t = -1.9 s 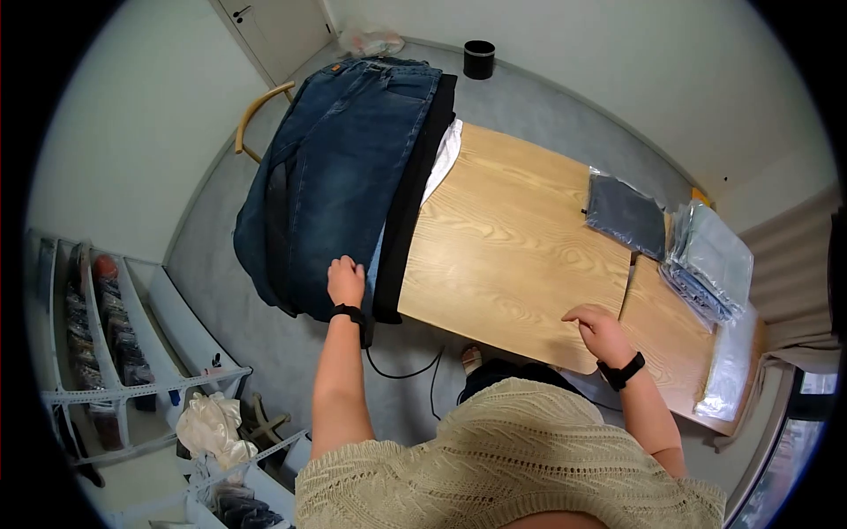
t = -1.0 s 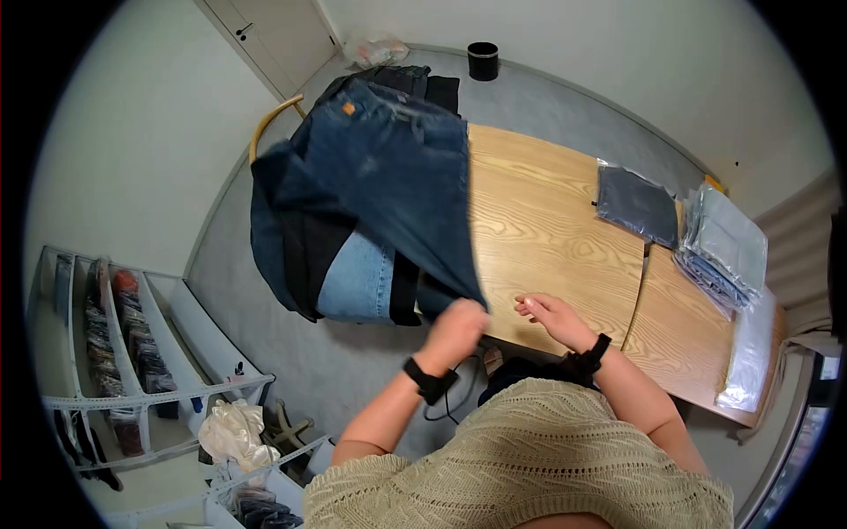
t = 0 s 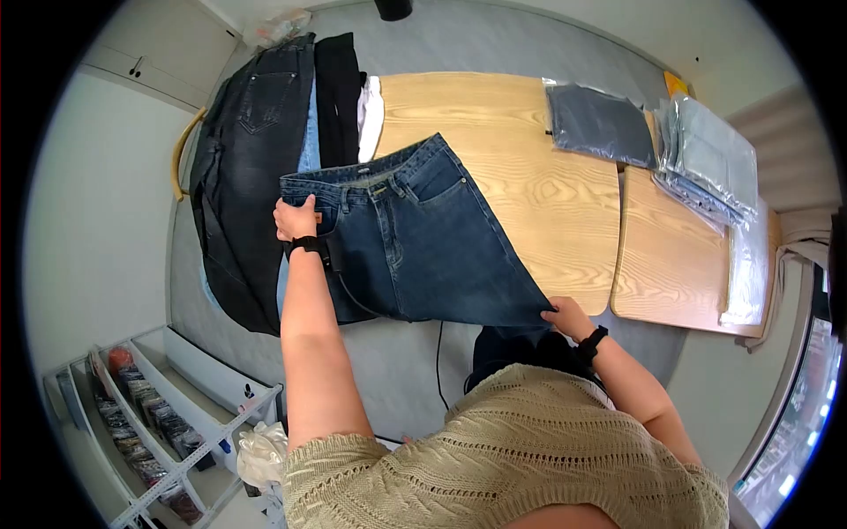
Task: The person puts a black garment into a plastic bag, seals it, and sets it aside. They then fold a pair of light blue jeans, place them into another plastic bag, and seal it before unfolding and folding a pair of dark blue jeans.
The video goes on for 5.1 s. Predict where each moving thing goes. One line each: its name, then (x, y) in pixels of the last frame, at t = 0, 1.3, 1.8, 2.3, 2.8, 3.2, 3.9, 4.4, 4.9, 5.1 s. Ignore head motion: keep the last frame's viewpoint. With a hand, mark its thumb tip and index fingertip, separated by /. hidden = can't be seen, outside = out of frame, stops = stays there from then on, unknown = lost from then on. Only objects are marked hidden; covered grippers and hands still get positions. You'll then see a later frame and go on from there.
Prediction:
dark blue jeans: (413, 258) (640, 404) (645, 403) (682, 370) (683, 381) (671, 390) (675, 384) (649, 398) (657, 399) (653, 374)
left hand: (312, 195)/(280, 198) (641, 453)/(643, 437) (625, 412)/(620, 386) (692, 421)/(704, 400) (696, 438)/(700, 398) (675, 428)/(719, 416) (715, 453)/(733, 448) unknown
right hand: (541, 312)/(538, 307) (706, 372)/(712, 360) (733, 384)/(733, 371) (688, 412)/(690, 396) (684, 430)/(691, 403) (692, 409)/(693, 389) (662, 385)/(671, 375) (628, 367)/(633, 358) (702, 368)/(705, 365) (731, 353)/(735, 356)

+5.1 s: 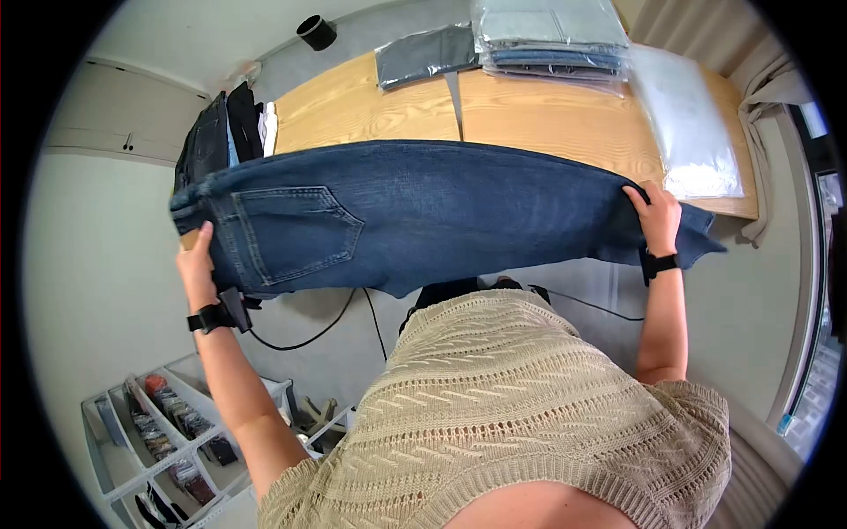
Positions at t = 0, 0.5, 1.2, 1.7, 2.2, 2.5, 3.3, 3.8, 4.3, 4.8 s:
dark blue jeans: (430, 214) (386, 167) (419, 161) (448, 156) (421, 152) (406, 153) (404, 157) (402, 151) (395, 153) (374, 156)
left hand: (207, 221)/(205, 224) (256, 191)/(251, 198) (341, 210)/(329, 188) (397, 195)/(389, 172) (367, 222)/(382, 193) (378, 221)/(383, 193) (342, 209)/(349, 196) (337, 199)/(337, 192) (344, 187)/(337, 195) (311, 215)/(308, 200)
right hand: (626, 185)/(642, 191) (493, 98)/(502, 93) (577, 120)/(600, 126) (627, 119)/(641, 126) (448, 169)/(439, 160) (412, 202)/(403, 189) (450, 187)/(436, 174) (460, 176)/(455, 168) (424, 157)/(429, 151) (379, 172)/(371, 157)

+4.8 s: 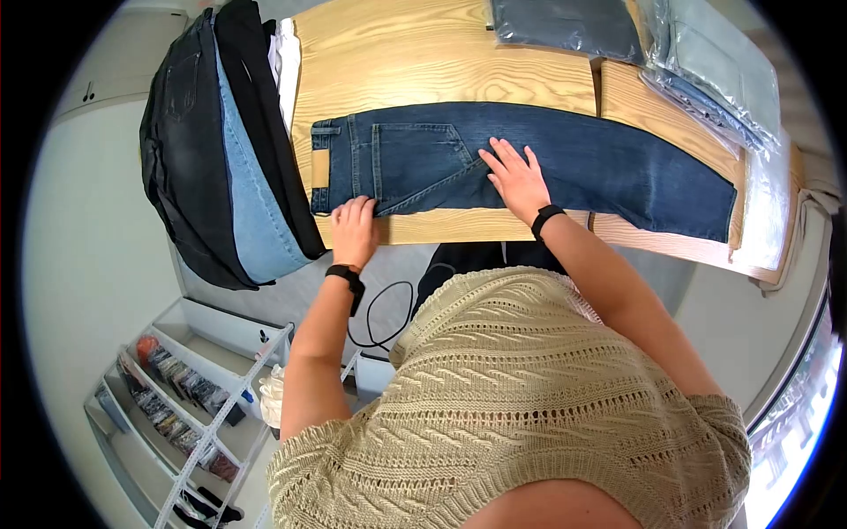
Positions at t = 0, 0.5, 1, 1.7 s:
dark blue jeans: (496, 156) (499, 155) (539, 157) (580, 167)
left hand: (379, 216)/(376, 196) (365, 193)/(368, 190) (455, 213)/(474, 181) (499, 200)/(501, 165)
right hand: (491, 173)/(482, 147) (492, 173)/(483, 149) (494, 172)/(484, 149) (645, 223)/(641, 214)

